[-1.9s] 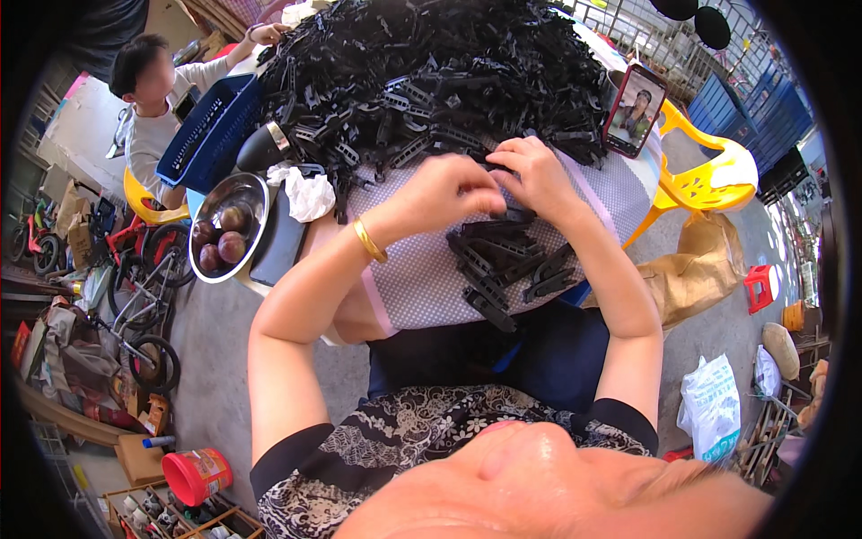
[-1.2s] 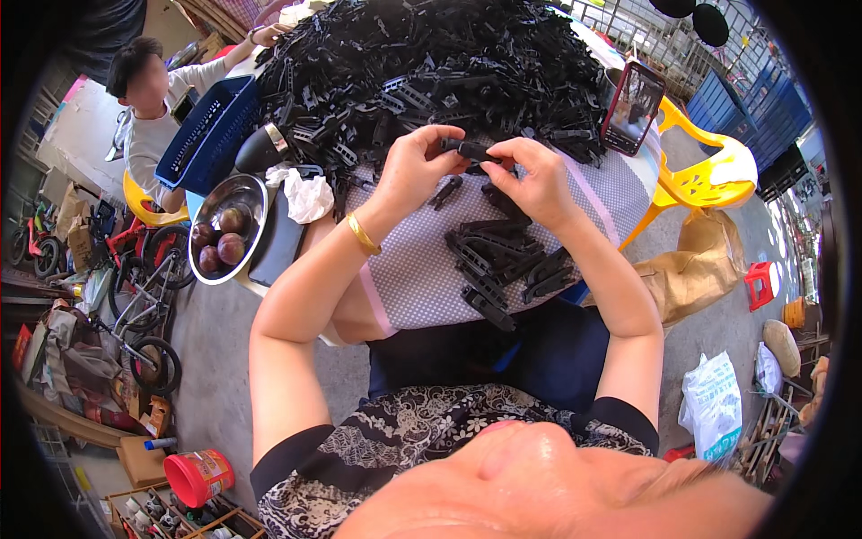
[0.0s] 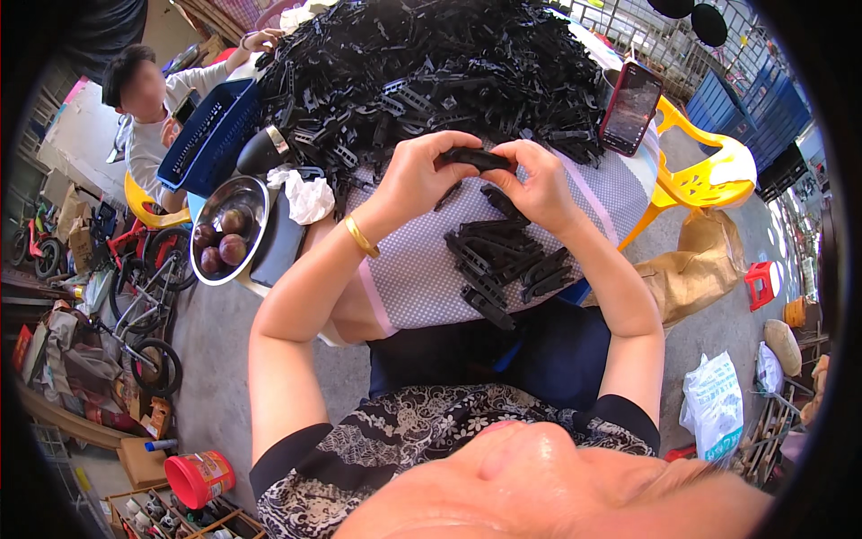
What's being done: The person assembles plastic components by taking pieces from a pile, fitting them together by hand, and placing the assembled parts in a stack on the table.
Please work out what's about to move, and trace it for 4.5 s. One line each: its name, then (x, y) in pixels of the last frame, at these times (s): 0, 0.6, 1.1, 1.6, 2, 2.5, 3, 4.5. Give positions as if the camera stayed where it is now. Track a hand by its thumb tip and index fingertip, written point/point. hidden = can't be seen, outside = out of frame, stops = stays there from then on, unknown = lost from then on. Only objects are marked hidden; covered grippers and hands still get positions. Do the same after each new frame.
long black plastic clip body: hidden hidden hidden (456, 148) (463, 158) (472, 155) (487, 165) (499, 213)
small black plastic insert: hidden hidden hidden (493, 155) (471, 171) (485, 163) hidden hidden
left hand: (467, 168)/(471, 144) (452, 155)/(456, 139) (446, 154)/(449, 137) (455, 145)/(464, 136) (458, 145)/(465, 153) (470, 168)/(470, 143) (474, 172)/(476, 149) (468, 172)/(471, 156)
right hand: (486, 178)/(494, 153) (490, 180)/(488, 160) (501, 171)/(504, 161) (500, 151)/(498, 146) (483, 174)/(481, 166) (488, 168)/(498, 154) (487, 182)/(493, 158) (508, 152)/(502, 126)

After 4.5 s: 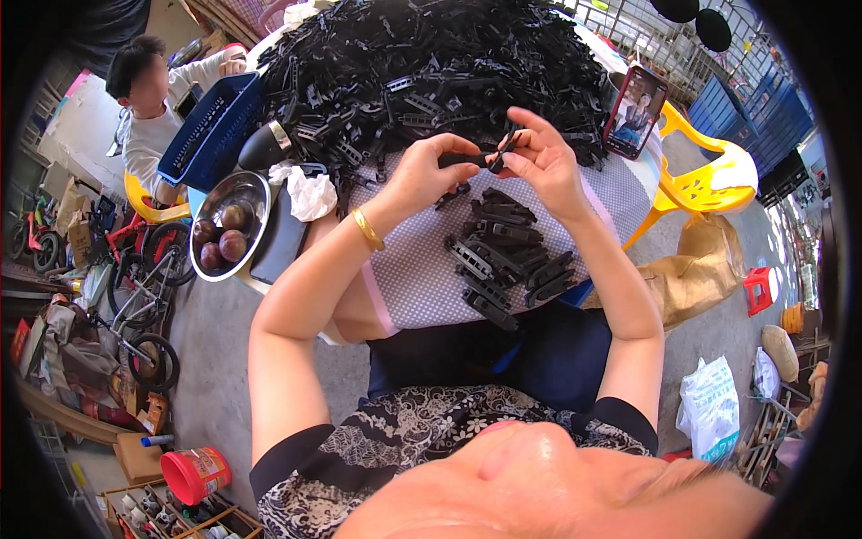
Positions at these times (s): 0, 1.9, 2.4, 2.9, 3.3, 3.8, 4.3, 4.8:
long black plastic clip body: (462, 160) (482, 161) (478, 162) (478, 169) (469, 164) (508, 201) (508, 201) hidden
long black plastic clip body: hidden hidden hidden hidden hidden hidden (467, 141) (467, 161)
small black plastic insert: hidden hidden hidden hidden hidden (515, 155) (501, 156) (484, 162)
left hand: (471, 172)/(474, 156) (480, 172)/(485, 151) (477, 173)/(486, 150) (476, 178)/(475, 161) (475, 171)/(478, 163) (475, 168)/(474, 151) (470, 160)/(468, 134) (481, 170)/(479, 146)
right hand: (512, 153)/(507, 127) (494, 175)/(502, 159) (492, 178)/(501, 158) (490, 178)/(486, 158) (490, 166)/(485, 152) (520, 165)/(519, 155) (509, 144)/(499, 139) (498, 162)/(486, 152)

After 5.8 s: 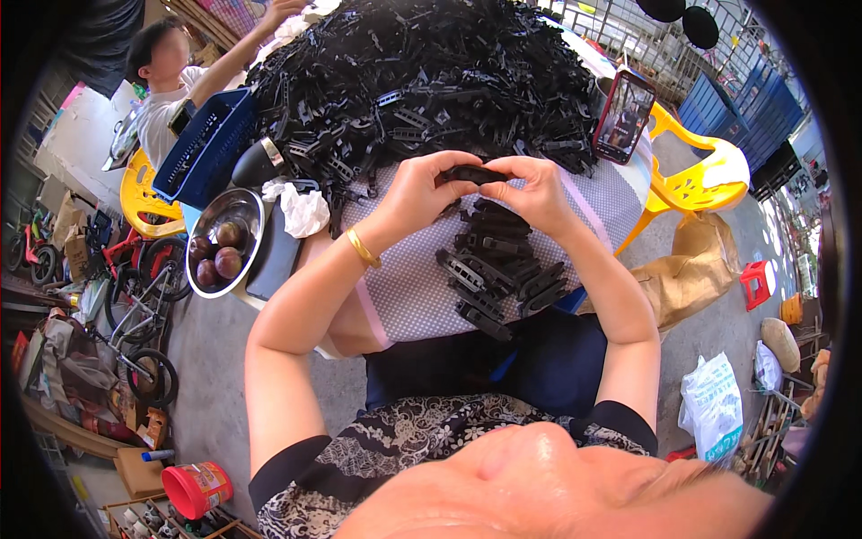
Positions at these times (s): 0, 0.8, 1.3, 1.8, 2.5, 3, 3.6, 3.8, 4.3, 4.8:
long black plastic clip body: (473, 175) (476, 203) (479, 217) (479, 217) (479, 217) (479, 217) (479, 217) (479, 217) (479, 217) hidden
long black plastic clip body: hidden hidden hidden (431, 149) (464, 169) (466, 165) (475, 171) (469, 174) (469, 175) (470, 214)
small black plastic insert: hidden hidden (479, 190) (481, 185) (491, 175) (484, 176) hidden hidden hidden hidden
left hand: (466, 185)/(471, 164) (450, 207)/(439, 180) (420, 142)/(417, 118) (439, 159)/(431, 139) (476, 183)/(475, 166) (466, 174)/(468, 152) (465, 181)/(473, 161) (467, 190)/(470, 170) (448, 165)/(461, 151) (448, 180)/(449, 166)
right hand: (482, 191)/(483, 169) (487, 202)/(485, 194) (496, 197)/(488, 188) (478, 198)/(494, 191) (485, 177)/(482, 163) (482, 182)/(483, 159) (485, 186)/(490, 163) (485, 183)/(486, 165) (482, 191)/(481, 175) (473, 207)/(461, 201)

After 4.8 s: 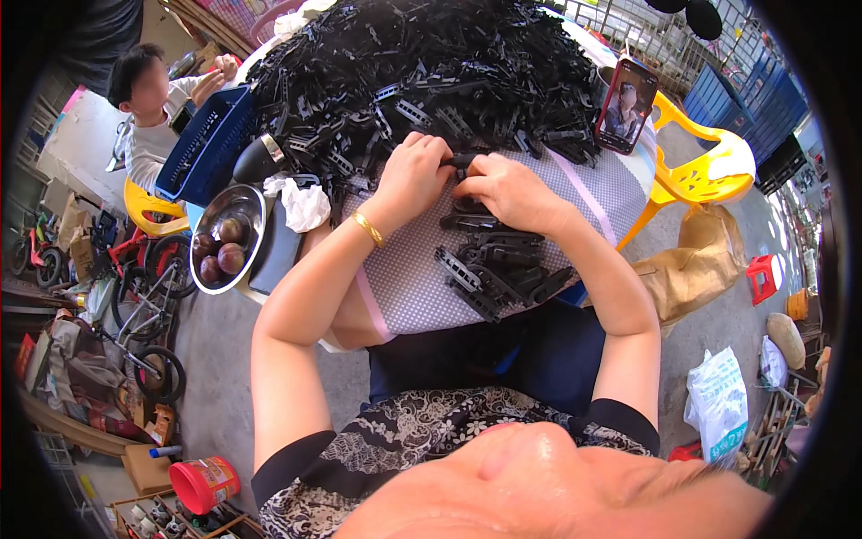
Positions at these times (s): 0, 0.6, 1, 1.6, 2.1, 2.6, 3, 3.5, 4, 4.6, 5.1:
long black plastic clip body: (457, 162) (453, 161) (466, 161) (472, 165) (467, 197) (478, 205) (478, 205) hidden hidden hidden hidden
long black plastic clip body: hidden hidden hidden hidden hidden hidden (438, 132) (460, 162) (470, 155) (474, 167) (481, 192)
left hand: (449, 172)/(450, 158) (456, 169)/(459, 155) (470, 172)/(469, 151) (464, 178)/(468, 152) (481, 204)/(485, 191) (416, 151)/(425, 136) (430, 140)/(439, 118) (458, 150)/(459, 158) (465, 169)/(466, 145) (469, 177)/(473, 153) (470, 175)/(455, 162)
right hand: (474, 199)/(462, 193) (488, 168)/(486, 147) (479, 174)/(478, 138) (480, 183)/(485, 158) (490, 165)/(485, 142) (482, 184)/(479, 171) (478, 188)/(470, 172) (482, 176)/(479, 160) (486, 160)/(496, 127) (484, 183)/(488, 161) (514, 150)/(514, 129)

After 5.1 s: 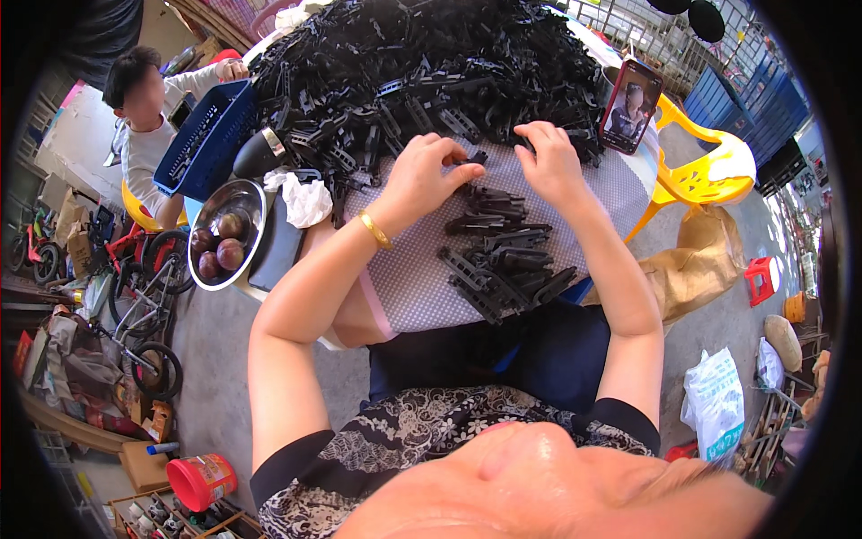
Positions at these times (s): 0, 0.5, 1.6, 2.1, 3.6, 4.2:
long black plastic clip body: (471, 160) (471, 156) (473, 159) (466, 158) (452, 157) (465, 169)
small black plastic insert: (521, 141) (518, 156) (562, 173) hidden (562, 173) (509, 151)
left hand: (474, 172)/(459, 159) (462, 160)/(456, 155) (457, 149)/(464, 147) (470, 163)/(475, 147) (488, 199)/(497, 185) (472, 168)/(469, 137)
right hand: (518, 149)/(518, 127) (514, 163)/(511, 142) (545, 125)/(550, 112) (491, 159)/(489, 146) (566, 170)/(568, 156) (515, 139)/(511, 133)

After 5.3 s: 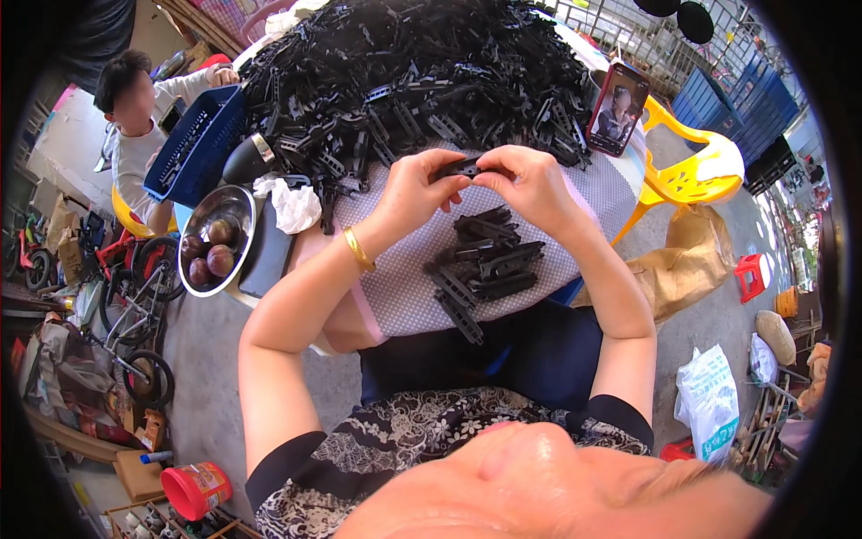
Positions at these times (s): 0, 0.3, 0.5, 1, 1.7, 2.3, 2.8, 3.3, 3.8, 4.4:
long black plastic clip body: (455, 168) (465, 170) (472, 173) (475, 183) (501, 185) hidden hidden hidden hidden hidden
long black plastic clip body: hidden hidden hidden hidden hidden (481, 208) (483, 174) (466, 180) (473, 173) (472, 167)
small black plastic insert: hidden hidden hidden hidden hidden (512, 159) (514, 158) (487, 178) stops
left hand: (465, 182)/(464, 162) (462, 182)/(464, 164) (467, 186)/(472, 167) (471, 195)/(474, 176) (486, 204)/(490, 175) (469, 196)/(475, 194) (472, 185)/(480, 166) (460, 161)/(475, 163) (462, 159)/(474, 165) (470, 177)/(468, 162)
right hand: (483, 182)/(484, 164) (482, 188)/(485, 153) (486, 191)/(489, 162) (513, 173)/(511, 154) (521, 193)/(522, 178) (510, 159)/(509, 151) (515, 158)/(521, 140) (495, 181)/(492, 165) (484, 187)/(482, 175) (486, 181)/(493, 155)

